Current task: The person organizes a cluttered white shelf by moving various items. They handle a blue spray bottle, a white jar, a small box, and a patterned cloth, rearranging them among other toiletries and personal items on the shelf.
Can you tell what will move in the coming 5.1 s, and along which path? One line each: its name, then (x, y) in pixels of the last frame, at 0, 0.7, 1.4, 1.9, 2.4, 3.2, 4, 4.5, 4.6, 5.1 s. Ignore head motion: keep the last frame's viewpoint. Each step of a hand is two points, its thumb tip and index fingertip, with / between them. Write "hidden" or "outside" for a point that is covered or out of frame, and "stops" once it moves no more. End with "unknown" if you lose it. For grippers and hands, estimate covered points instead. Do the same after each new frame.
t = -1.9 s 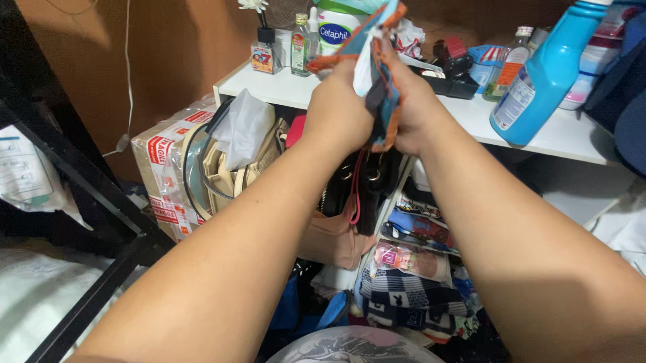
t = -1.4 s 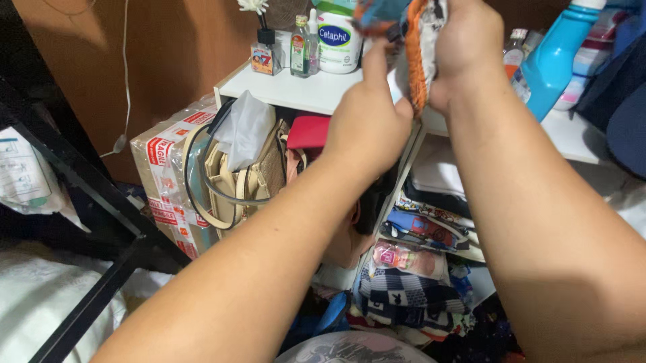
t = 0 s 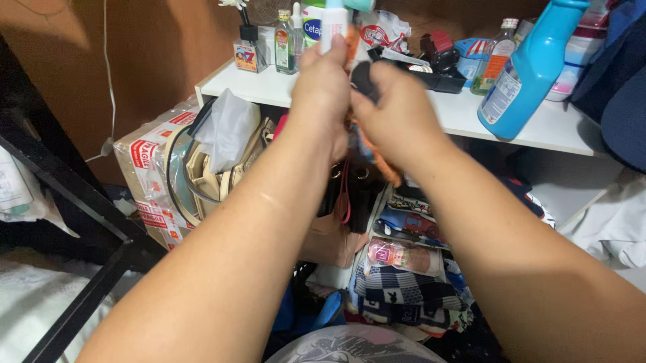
white tube with light blue cap: (334, 26) (311, 38) (312, 71) (306, 67) (286, 57) stops
patterned cloth with orange trim: (367, 111) (392, 127) (370, 129) (372, 128) (392, 150) (401, 140) (396, 140) (395, 141) (394, 137) (389, 118)
black organizer tray: (436, 79) (436, 79) (436, 79) (436, 79) (436, 79) (436, 79) (401, 67) (390, 71) (388, 70) (367, 69)
left hand: (333, 38)/(327, 40) (309, 72)/(309, 63) (291, 82)/(303, 73) (285, 66)/(299, 61) (400, 37)/(405, 29) (394, 45)/(391, 32) (371, 72)/(366, 63) (360, 74)/(357, 65) (359, 73)/(357, 64) (362, 49)/(364, 44)
right hand: (353, 94)/(365, 85) (378, 104)/(359, 91) (353, 92)/(358, 88) (356, 90)/(360, 88) (384, 104)/(388, 101) (382, 103)/(386, 101) (378, 103)/(380, 98) (379, 101)/(381, 98) (380, 98)/(383, 95) (375, 97)/(370, 81)

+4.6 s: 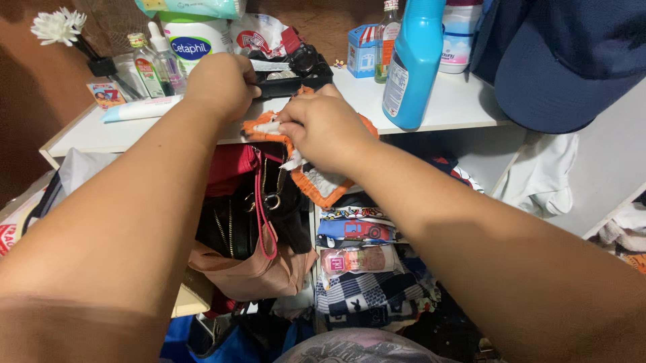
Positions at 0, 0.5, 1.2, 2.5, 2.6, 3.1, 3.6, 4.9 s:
patterned cloth with orange trim: (311, 166) (300, 145) (317, 114) (320, 113) (321, 114) (311, 117) (313, 111) (310, 116)
black organizer tray: (288, 85) (262, 90) (295, 72) stops
small white ointment tube: hidden hidden hidden outside (261, 39) (266, 73) stops
red and white plastic bag: (258, 37) (258, 37) (258, 37) (258, 37) (258, 37) (265, 45) (280, 22) (256, 40)
left hand: (256, 94)/(251, 84) (248, 70)/(249, 63) (297, 114)/(275, 72) (296, 93)/(265, 92) (288, 86)/(263, 91) (279, 88)/(261, 93) (275, 85)/(259, 91) (277, 91)/(248, 67)
right hand: (282, 128)/(284, 122) (276, 125)/(265, 109) (319, 45)/(316, 51) (292, 6)/(313, 5) (287, 45)/(307, 34) (277, 32)/(292, 23) (297, 8)/(287, 4) (277, 60)/(289, 53)

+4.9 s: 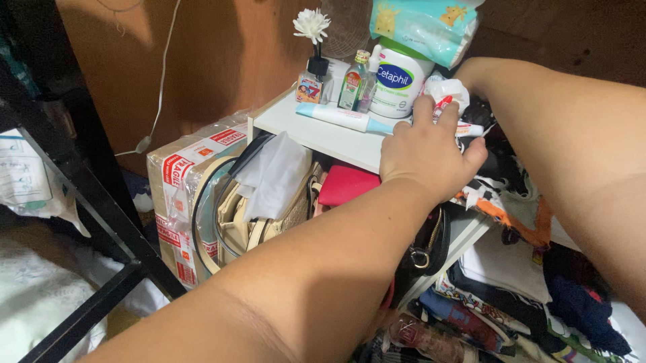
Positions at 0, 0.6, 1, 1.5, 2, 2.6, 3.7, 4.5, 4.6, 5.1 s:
patterned cloth with orange trim: (503, 187) (509, 184) (520, 189) (537, 190) (509, 180) (512, 179) (553, 184) (575, 264) (562, 262) (558, 263)
black organizer tray: (497, 130) (497, 130) (497, 130) (529, 142) (524, 130) (526, 119) outside stops
left hand: (479, 147)/(449, 108) (485, 143)/(456, 107) (488, 146)/(460, 111) (503, 148)/(481, 120) (495, 135)/(460, 134) (498, 130)/(464, 135) (536, 180)/(497, 136) outside/(629, 109) outside/(619, 113) outside/(612, 117)
right hand: (443, 100)/(457, 97) (449, 95)/(468, 89) (527, 40)/(544, 44) (536, 137)/(563, 118) (508, 143)/(544, 125) (510, 128)/(542, 100) outside (544, 185)/(571, 139) (535, 195)/(553, 158) (533, 193)/(534, 179)

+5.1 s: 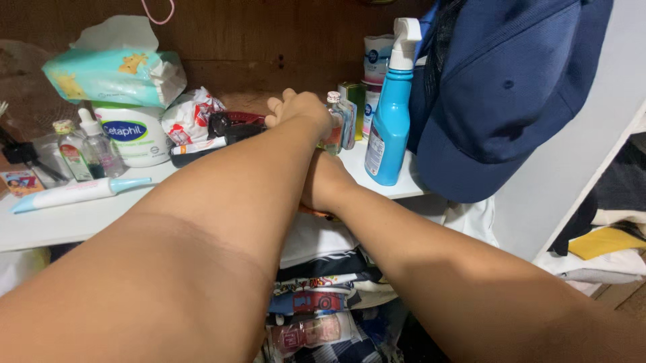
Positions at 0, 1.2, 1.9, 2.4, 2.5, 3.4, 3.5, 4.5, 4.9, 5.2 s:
white tube with light blue cap: (77, 193) (77, 193) (77, 193) (108, 136) (113, 128) (139, 82) (148, 67) (255, 94) (255, 94) hidden
patterned cloth with orange trim: (315, 212) (117, 230) (238, 210) (250, 170) (249, 168) (219, 170) (233, 177) (249, 182) (250, 183) (268, 163)
glass bottle with orange label: (332, 124) (52, 141) (162, 141) (167, 131) (164, 129) (167, 138) stops
flat pack printed with 1000: (347, 124) (347, 124) (347, 124) (347, 124) (347, 124) (347, 124) (347, 124) (355, 142) (357, 145) (350, 136)
left hand: (344, 124)/(315, 108) (58, 157)/(76, 152) (137, 114)/(119, 107) (163, 111)/(152, 101) (157, 112)/(143, 101) (155, 102)/(130, 90) (172, 71)/(148, 74) (253, 168)/(243, 170) (260, 170)/(249, 165) (300, 121)/(300, 109)
right hand: (279, 173)/(285, 163) (108, 175)/(105, 182) (253, 165)/(249, 172) (262, 189)/(272, 166) (262, 190)/(272, 167) (230, 175)/(221, 140) (200, 156)/(200, 126) (295, 109)/(293, 95) (342, 142)/(343, 108) (354, 119)/(363, 100)

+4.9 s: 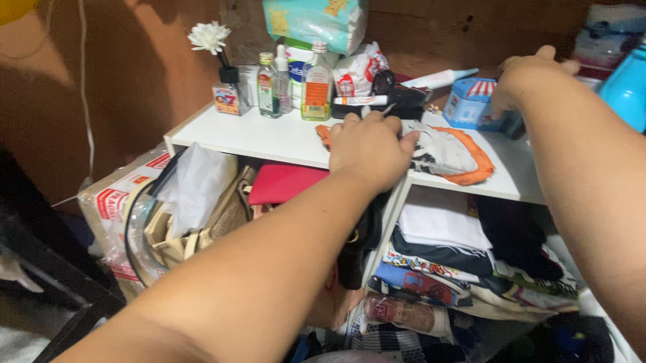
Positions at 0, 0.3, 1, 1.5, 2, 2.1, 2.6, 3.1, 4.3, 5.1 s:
white tube with light blue cap: (437, 80) hidden hidden hidden hidden hidden hidden hidden (439, 12) (426, 42)
patterned cloth with orange trim: (434, 151) (478, 129) stops
small blue tin with striped roof: (472, 103) (472, 103) (475, 99) (471, 87) (465, 88) (464, 86) (459, 83) (475, 91) stops
flat pack printed with 1000: (513, 121) (510, 109) (501, 68) (489, 53) (483, 51) (479, 47) (473, 48) (486, 57) stops
tall green and gold box: (556, 64) (556, 64) (556, 64) (556, 64) (556, 64) (556, 64) (556, 64) (556, 64) (520, 34) (433, 56)
left hand: (412, 135)/(396, 128) (468, 81)/(469, 66) (459, 117)/(466, 71) (448, 88)/(424, 68) (410, 64)/(416, 61) (406, 62)/(409, 58) (398, 35)/(395, 29) (410, 51)/(415, 25) (435, 32)/(414, 22) (418, 20)/(413, 24)
right hand: (498, 114)/(509, 70) (526, 86)/(545, 61) (517, 75)/(513, 56) (460, 81)/(485, 39) (451, 67)/(470, 42) (452, 59)/(470, 40) (440, 88)/(474, 29) (476, 46)/(515, 22) (534, 39)/(551, 5) (440, 39)/(470, 10)

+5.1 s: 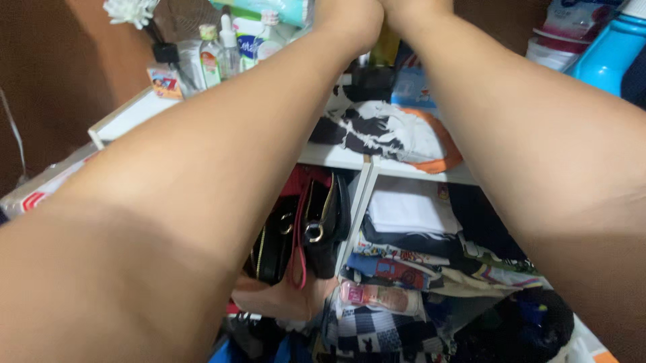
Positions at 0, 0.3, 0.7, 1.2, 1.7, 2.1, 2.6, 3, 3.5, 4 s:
white tube with light blue cap: (392, 38) (383, 78) stops
patterned cloth with orange trim: (389, 133) (389, 133) (389, 133) (389, 133) (385, 134) (529, 174) (633, 181) outside outside (446, 184)
blue spray bottle: (614, 55) (614, 55) outside (365, 332) outside hidden outside hidden hidden outside
tall green and gold box: (385, 42) (437, 69) stops
left hand: outside/(369, 2) (408, 106)/(404, 69) (430, 111)/(406, 79) (404, 44)/(392, 62) (381, 150)/(382, 178) (495, 170)/(458, 187) (380, 168)/(368, 184) (503, 189)/(468, 192) (571, 161)/(518, 177) (448, 170)/(424, 183)
right hand: (397, 21)/outside (505, 52)/(583, 13) (543, 117)/outside (470, 180)/(496, 111) (387, 167)/(385, 141) (557, 201)/(569, 189) outside outside outside (403, 151)/(407, 131)

